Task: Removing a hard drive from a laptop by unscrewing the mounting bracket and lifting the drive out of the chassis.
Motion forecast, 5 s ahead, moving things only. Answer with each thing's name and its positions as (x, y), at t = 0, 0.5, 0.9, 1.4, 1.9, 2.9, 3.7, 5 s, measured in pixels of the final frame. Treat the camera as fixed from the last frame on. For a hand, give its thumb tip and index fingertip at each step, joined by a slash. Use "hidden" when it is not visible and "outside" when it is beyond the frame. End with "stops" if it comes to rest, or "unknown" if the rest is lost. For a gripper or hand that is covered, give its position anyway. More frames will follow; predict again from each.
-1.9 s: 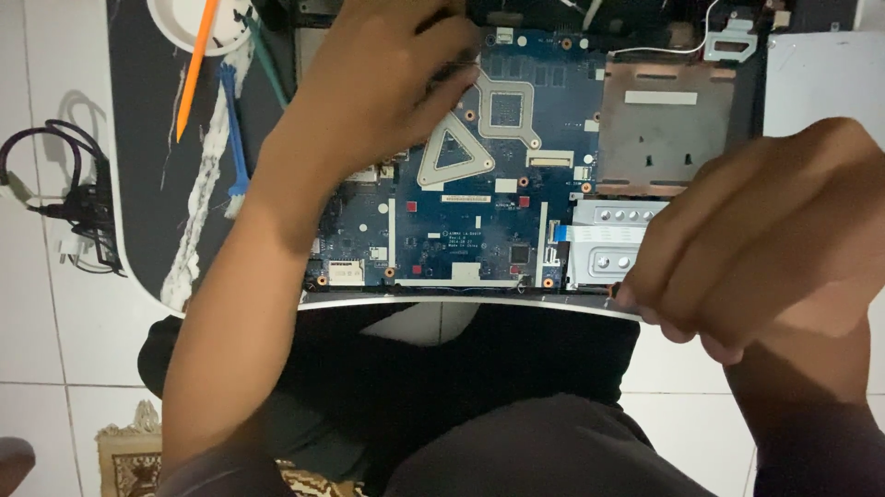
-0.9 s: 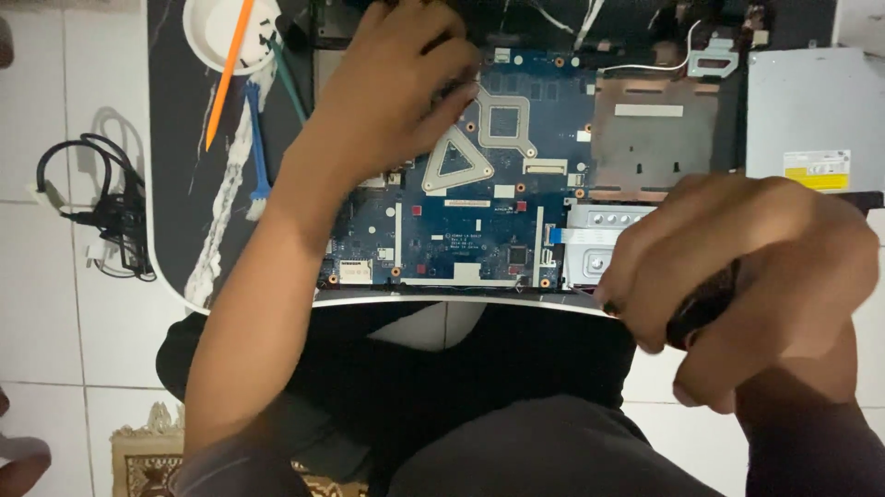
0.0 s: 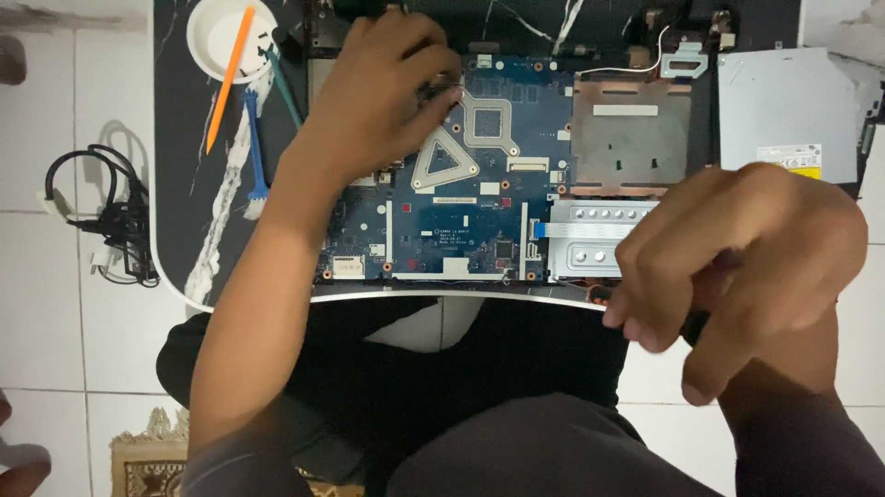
black and orange screwdriver: (678, 309) (592, 286) (653, 297) (595, 284) (669, 306) (653, 296) (654, 284) (636, 241)
right hand: (703, 347)/(691, 389) (659, 317)/(626, 344) (715, 315)/(656, 367) (690, 327)/(646, 362) (690, 358)/(650, 374) (677, 328)/(647, 376) (692, 318)/(649, 368) (689, 244)/(642, 314)

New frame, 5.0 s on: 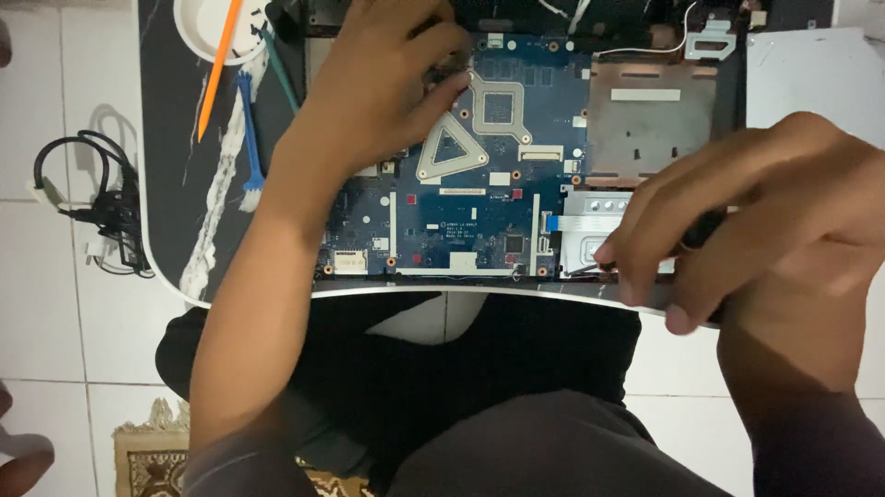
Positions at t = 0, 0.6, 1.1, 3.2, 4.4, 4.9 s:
black and orange screwdriver: (671, 243) (664, 239) (632, 248) hidden hidden hidden
right hand: (736, 249)/(674, 323) (727, 204)/(694, 270) (699, 207)/(674, 279) unknown

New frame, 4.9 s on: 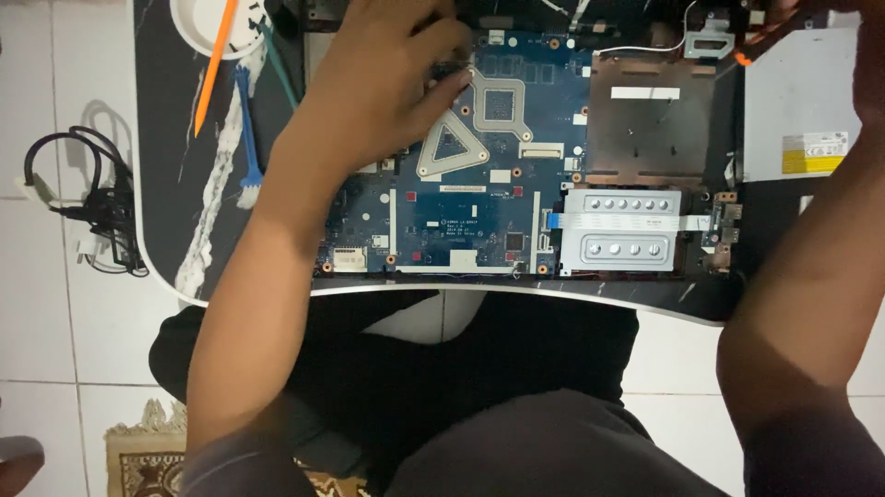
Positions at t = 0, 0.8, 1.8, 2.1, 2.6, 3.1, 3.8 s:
black and orange screwdriver: hidden (672, 97) (679, 115) (685, 118) (623, 124) (617, 138) (621, 143)

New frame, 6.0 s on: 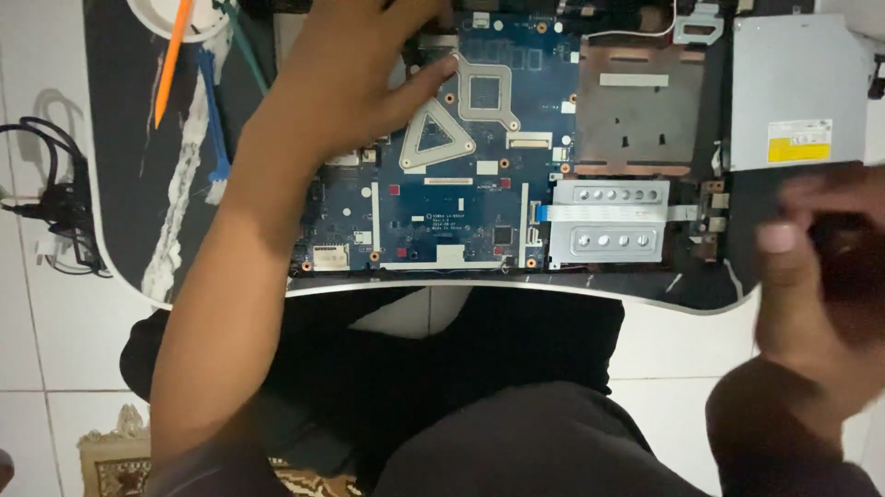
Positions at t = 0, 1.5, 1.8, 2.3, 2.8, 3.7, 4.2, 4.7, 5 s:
black and orange screwdriver: (834, 242) (708, 214) (703, 205) (700, 209) (698, 210) (706, 215) (681, 234) (651, 230) (636, 231)
hard drive in silver bracket: (608, 221) (611, 216) (611, 215) (607, 215) (610, 214) (620, 220) (649, 220) (644, 218) (640, 215)
left hand: (448, 73)/(445, 27) (451, 58)/(443, 20) (451, 56)/(444, 18) (448, 57)/(439, 24) (453, 55)/(445, 17) (514, 174)/(563, 102) (550, 241)/(608, 167) (549, 246)/(556, 182) (551, 243)/(564, 182)
right hand: (792, 225)/(789, 199) (648, 241)/(692, 187) (627, 243)/(693, 196) (626, 250)/(697, 201) (627, 247)/(689, 198) (635, 244)/(684, 196) (562, 265)/(734, 149) (556, 246)/(708, 153) (557, 240)/(669, 178)

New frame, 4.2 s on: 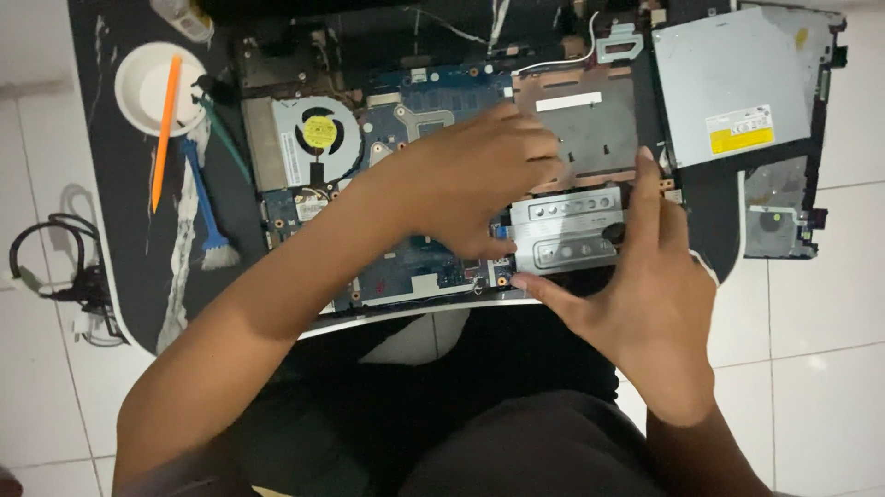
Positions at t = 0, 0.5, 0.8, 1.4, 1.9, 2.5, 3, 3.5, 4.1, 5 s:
black and orange screwdriver: (618, 236) (593, 236) (582, 239) (575, 245) (577, 245) (575, 243) (568, 244) (659, 270) (669, 252) (632, 233)
left hand: (509, 258)/(547, 183) (507, 263)/(504, 204) (507, 260)/(510, 203) (511, 257)/(512, 204) (514, 258)/(517, 202) (497, 228)/(522, 166) (482, 231)/(495, 176) (552, 278)/(512, 210) (568, 273)/(503, 251) (549, 256)/(526, 263)
right hand: (520, 279)/(650, 153) (513, 262)/(628, 160) (512, 257)/(604, 186) (512, 253)/(597, 187) (514, 254)/(599, 184) (524, 256)/(590, 181) (516, 259)/(555, 188) (584, 270)/(614, 196) (605, 276)/(626, 197) (584, 270)/(599, 197)

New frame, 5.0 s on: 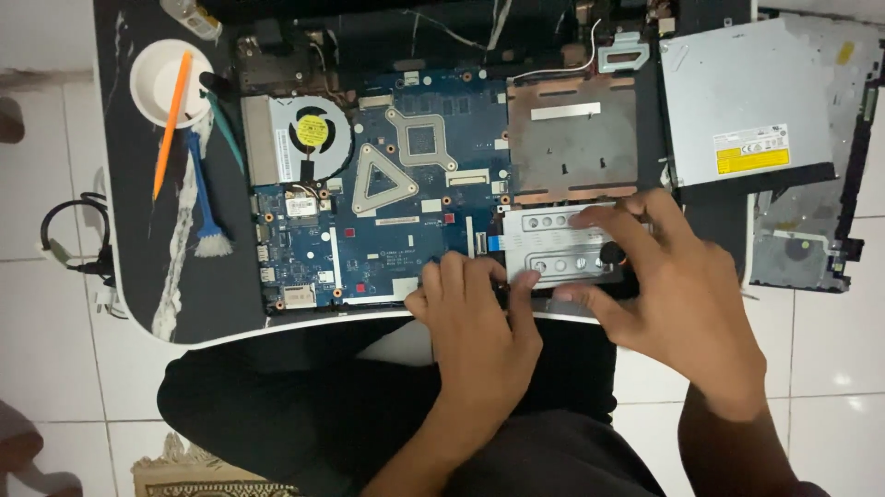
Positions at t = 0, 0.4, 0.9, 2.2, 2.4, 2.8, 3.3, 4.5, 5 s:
black and orange screwdriver: (615, 254) (588, 247) (578, 230) (552, 210) (603, 206) (643, 239) (600, 260) (587, 255) (595, 254)
left hand: (525, 272)/(505, 276) (507, 274)/(504, 278) (502, 280)/(504, 284) (504, 281)/(498, 295) (511, 288)/(500, 299) (561, 319)/(521, 250) (537, 306)/(524, 227) (538, 301)/(498, 283) (530, 285)/(504, 282)
right hand: (563, 289)/(585, 214) (542, 285)/(557, 200) (538, 301)/(555, 208) (537, 197)/(519, 204) (554, 205)/(544, 196) (566, 308)/(588, 230) (551, 310)/(585, 218) (538, 297)/(549, 201) (541, 304)/(557, 204)

